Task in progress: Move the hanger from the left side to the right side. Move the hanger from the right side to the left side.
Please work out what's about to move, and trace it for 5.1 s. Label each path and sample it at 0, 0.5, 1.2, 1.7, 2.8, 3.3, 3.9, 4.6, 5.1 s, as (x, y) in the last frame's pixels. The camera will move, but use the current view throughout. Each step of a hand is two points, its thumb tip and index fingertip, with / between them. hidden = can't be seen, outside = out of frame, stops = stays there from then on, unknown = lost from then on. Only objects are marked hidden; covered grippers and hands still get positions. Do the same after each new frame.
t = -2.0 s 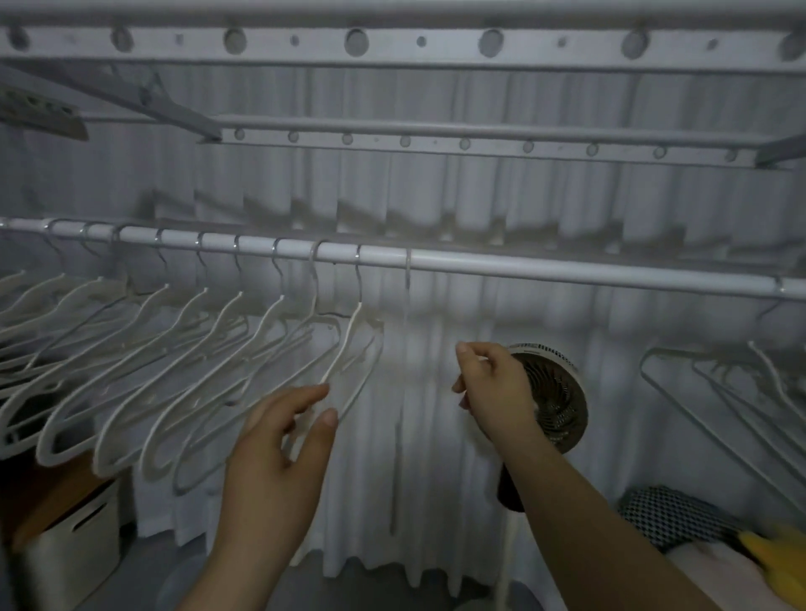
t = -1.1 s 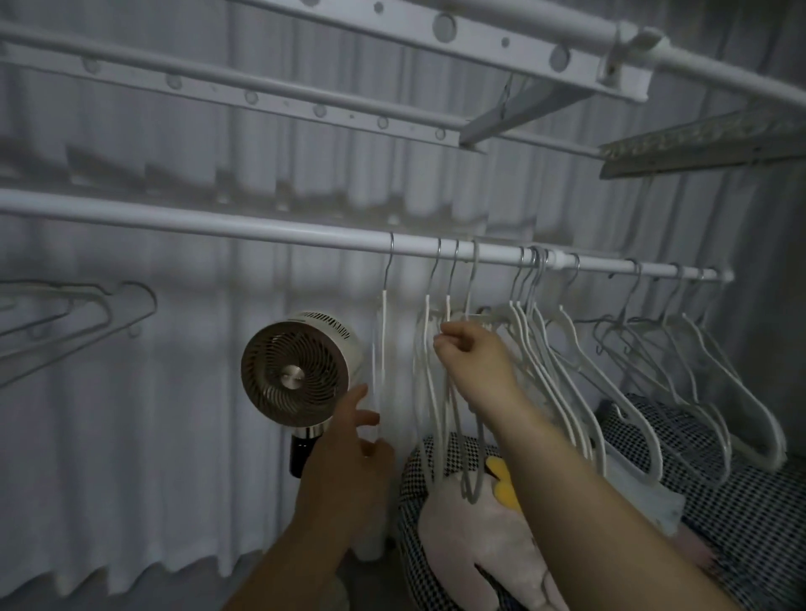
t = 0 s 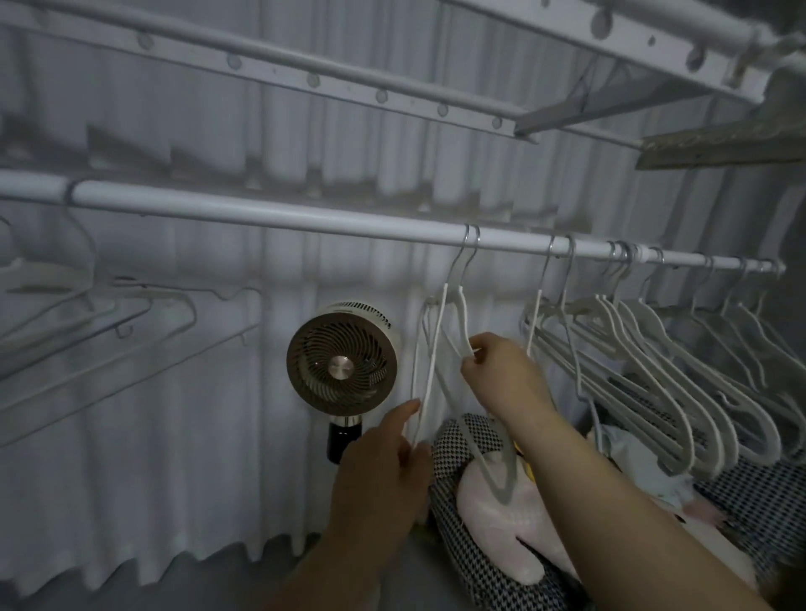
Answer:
white plastic hanger: (429, 372) (276, 364) (98, 379) (124, 372) (127, 371) (114, 371) stops
white plastic hanger: (471, 378) (333, 372) (165, 392) (193, 388) (206, 384) (210, 372) stops
white plastic hanger: (534, 340) (534, 340) (534, 340) (534, 340) (534, 340) (534, 340) (534, 340) (544, 376) (423, 354)
grey wire hanger: (573, 372) (573, 372) (573, 372) (573, 372) (573, 372) (573, 372) (573, 372) (544, 380) (461, 345)
left hand: (427, 434)/(429, 388) (231, 430)/(238, 411) outside (5, 456)/(22, 414) outside/(15, 432) (182, 394)/(208, 393) (591, 385)/(570, 371) (591, 404)/(573, 376) (410, 394)/(432, 377)
right hand: (468, 352)/(467, 340) (318, 355)/(326, 329) (142, 358)/(165, 316) (175, 362)/(192, 319) (177, 352)/(208, 321) (353, 320)/(345, 320) (610, 326)/(595, 322) (555, 343)/(544, 345) (462, 328)/(456, 308)

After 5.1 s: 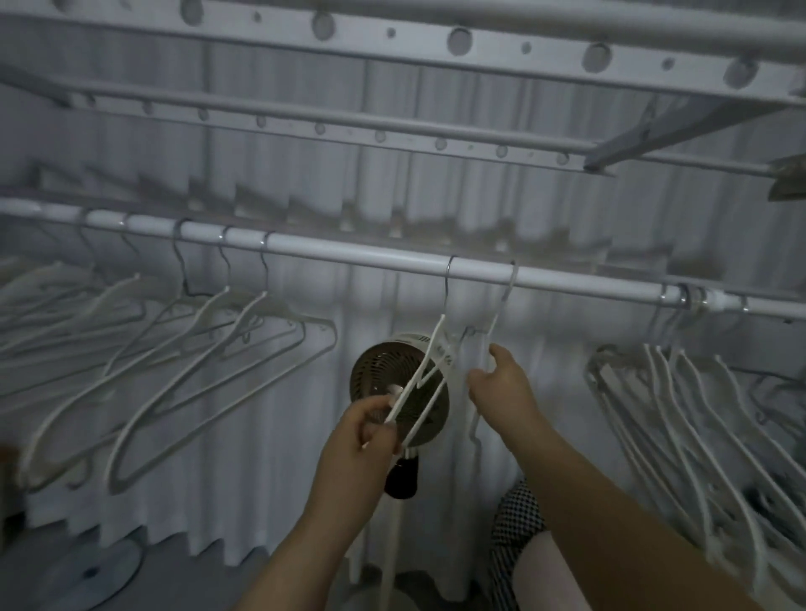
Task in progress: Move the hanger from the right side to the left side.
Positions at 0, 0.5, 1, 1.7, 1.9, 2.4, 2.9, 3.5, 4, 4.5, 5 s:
white plastic hanger: (220, 378) (220, 378) (220, 378) (220, 378) (220, 378) (220, 378) (220, 378) (225, 370) (237, 373) (234, 366) (212, 372)
white plastic hanger: (418, 384) (293, 365) (274, 365) (248, 368) (252, 370) (267, 368) (186, 373) (186, 373) (186, 373) (186, 373) (258, 367)
grey wire hanger: (482, 384) (352, 382) (322, 393) (347, 395) (356, 398) (368, 398) (364, 404) (351, 403) (357, 405) (377, 410) (384, 409)
left hand: (386, 419)/(400, 404) (258, 400)/(262, 384) (248, 407)/(256, 381) (246, 408)/(250, 377) (251, 412)/(257, 379) (273, 413)/(275, 388) (184, 385)/(217, 382) (179, 396)/(193, 369) (194, 405)/(210, 398) (211, 393)/(209, 364) (270, 404)/(252, 352)
right hand: (469, 365)/(473, 344) (359, 356)/(362, 329) (327, 353)/(335, 320) (350, 358)/(365, 326) (358, 358)/(372, 327) (369, 358)/(381, 329) (362, 360)/(370, 332) (350, 358)/(359, 330) (357, 361)/(364, 333) (373, 358)/(380, 330) (376, 361)/(382, 331)

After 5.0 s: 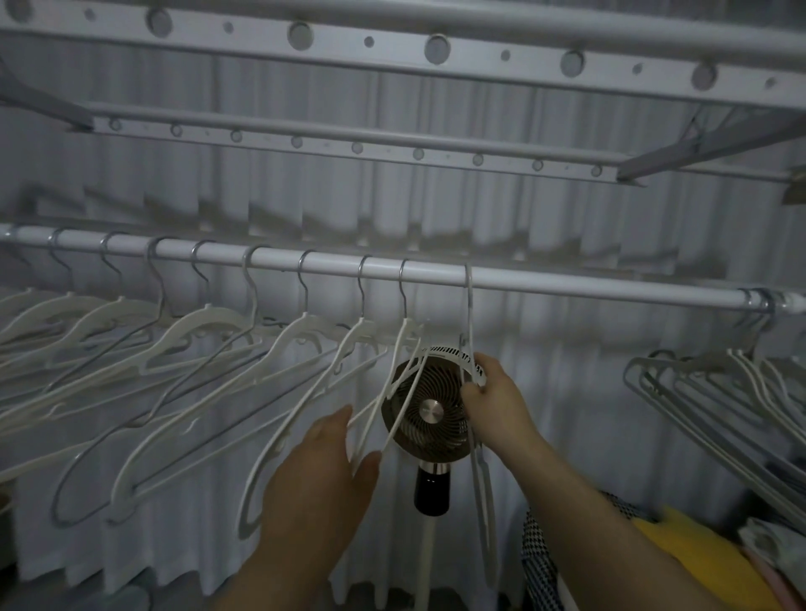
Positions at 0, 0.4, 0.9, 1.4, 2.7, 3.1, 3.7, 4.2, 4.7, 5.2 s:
white plastic hanger: (390, 397) (392, 396) (399, 398) (409, 396) (359, 392) stops
grey wire hanger: (476, 428) (473, 431) (479, 434) (485, 430) (420, 415) stops
white plastic hanger: hidden hidden hidden hidden hidden (800, 449) (802, 456) (714, 426) (552, 409) (485, 403)
white plastic hanger: hidden hidden hidden hidden hidden outside outside (741, 446) (620, 437) (551, 431)
left hand: (378, 432)/(347, 379) (367, 431)/(367, 433) (374, 432)/(377, 440) (384, 432)/(386, 444) (424, 403)/(395, 386) (711, 445)/(752, 455) outside (709, 469)/(699, 447) (515, 434)/(515, 426) (448, 438)/(446, 422)
right hand: (464, 380)/(461, 348) (462, 378)/(457, 348) (472, 378)/(461, 355) (470, 375)/(465, 351) (498, 348)/(503, 339) outside outside/(785, 400) (721, 409)/(714, 396) (603, 403)/(601, 381) (541, 398)/(535, 370)

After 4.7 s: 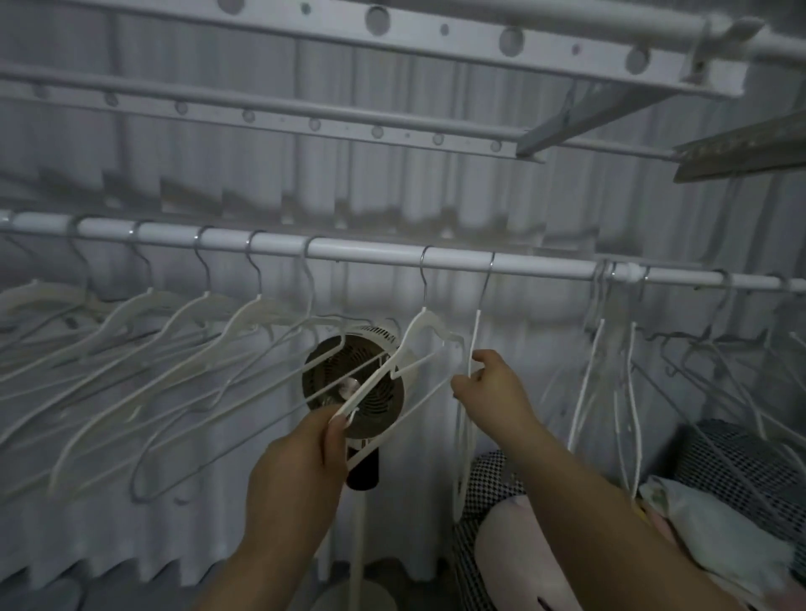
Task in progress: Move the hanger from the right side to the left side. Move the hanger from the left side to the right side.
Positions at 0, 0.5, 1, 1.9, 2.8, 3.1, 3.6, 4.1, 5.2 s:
white plastic hanger: (393, 378) (333, 375) (345, 374) (336, 379) (343, 386) stops
white plastic hanger: (467, 403) (400, 401) (407, 405) (404, 405) (389, 391) stops
grey wire hanger: (598, 416) (598, 416) (598, 416) (598, 416) (598, 416) (598, 416) (600, 411) (575, 406) (477, 395)
grey wire hanger: (608, 417) (608, 417) (608, 417) (608, 417) (608, 417) (608, 417) (612, 411) (586, 399) (575, 397)
left hand: (334, 403)/(348, 396) (271, 410)/(285, 395) (290, 413)/(303, 391) (284, 424)/(300, 422) (442, 392)/(448, 390) (576, 414)/(596, 413) (715, 435)/(680, 407) (618, 416)/(644, 435) (487, 408)/(501, 424)
right hand: (453, 372)/(462, 351) (391, 369)/(395, 342) (398, 374)/(395, 344) (394, 370)/(391, 343) (576, 326)/(564, 323) (687, 352)/(665, 350) (645, 383)/(629, 362) (613, 347)/(599, 340) (595, 305)/(609, 298)

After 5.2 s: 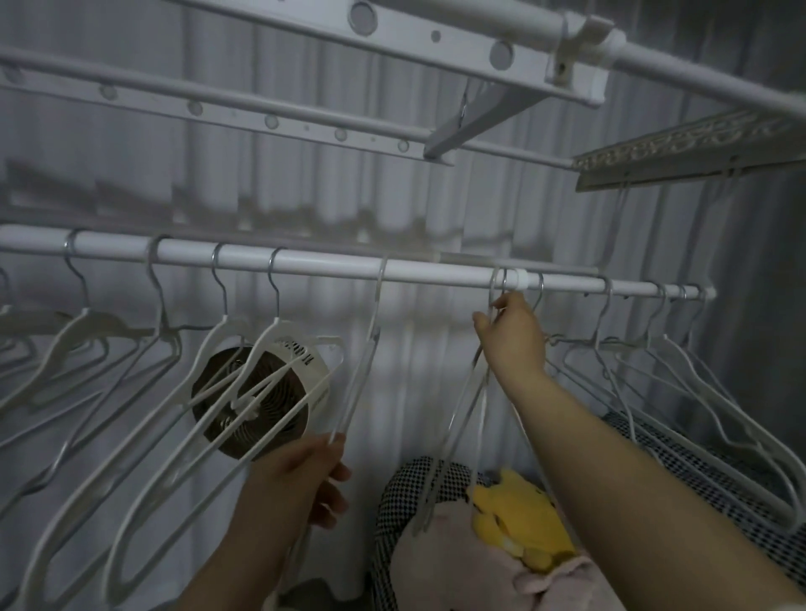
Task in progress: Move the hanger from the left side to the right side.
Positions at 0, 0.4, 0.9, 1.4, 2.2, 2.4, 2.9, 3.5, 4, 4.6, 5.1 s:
grey wire hanger: (349, 416) (312, 417) (290, 414) (283, 425) (331, 417) (330, 418) (308, 422) (363, 442) stops
grey wire hanger: (460, 409) (413, 413) (349, 407) (371, 411) (404, 413) (407, 413) (393, 419) (397, 435) stops
white plastic hanger: (517, 427) (517, 427) (517, 427) (517, 427) (517, 427) (517, 427) (517, 427) (517, 427) (551, 421) (497, 406) (443, 409)
white plastic hanger: (541, 387) (541, 387) (541, 387) (541, 387) (541, 387) (541, 387) (541, 387) (541, 387) (618, 428) (584, 412) (536, 412)
left hand: (341, 435)/(353, 454) (300, 439)/(310, 452) (268, 445)/(291, 451) (259, 441)/(283, 448) (328, 438)/(335, 470) (327, 437)/(339, 465) (295, 431)/(312, 425) (381, 416)/(387, 406) (595, 423)/(575, 406) (524, 439)/(512, 400) (460, 441)/(464, 402)
right hand: (478, 311)/(494, 304) (442, 302)/(435, 310) (366, 296)/(358, 307) (375, 294)/(367, 302) (412, 300)/(404, 312) (410, 301)/(402, 310) (392, 299)/(395, 294) (564, 351)/(556, 346) (565, 385)/(556, 375) (548, 378)/(530, 365) (511, 382)/(494, 365)

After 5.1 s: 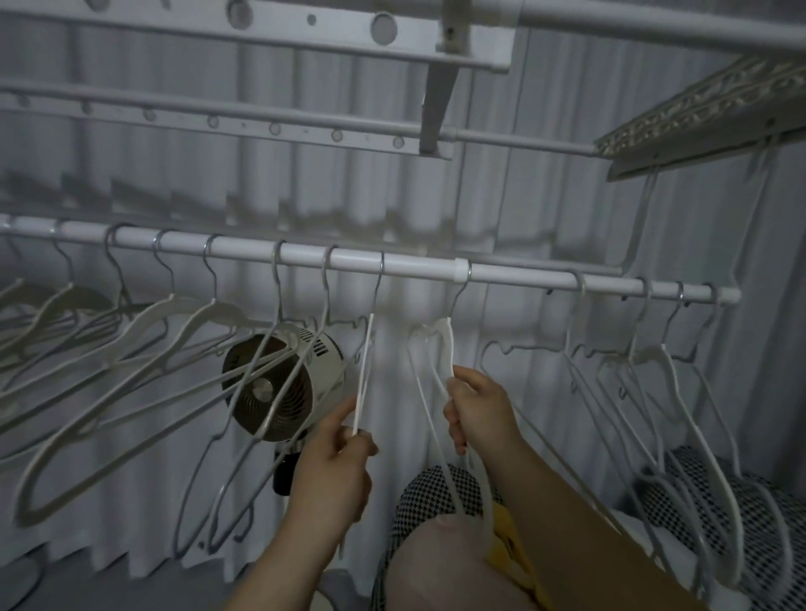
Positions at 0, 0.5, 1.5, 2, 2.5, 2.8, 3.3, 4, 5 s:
grey wire hanger: (290, 422) (290, 422) (290, 422) (290, 422) (333, 402) (339, 401) (349, 403) (348, 392) (348, 392)
white plastic hanger: (361, 397) (382, 394) (394, 406) (374, 408) (390, 418) (390, 418) (390, 418) (390, 418) (442, 418)
white plastic hanger: (450, 409) (481, 411) (466, 413) (449, 412) (458, 419) (460, 418) (459, 420) (458, 422) (515, 422)
left hand: (359, 428)/(367, 389) (379, 429)/(384, 391) (390, 428)/(391, 399) (369, 424)/(367, 395) (331, 425)/(320, 377) (313, 436)/(322, 424) (316, 432)/(323, 400) (354, 426)/(334, 393) (482, 431)/(421, 356)
right hand: (450, 379)/(444, 361) (477, 374)/(474, 356) (459, 379)/(455, 364) (448, 380)/(444, 366) (458, 384)/(453, 367) (460, 383)/(454, 368) (458, 383)/(452, 368) (454, 384)/(451, 367) (505, 386)/(496, 363)

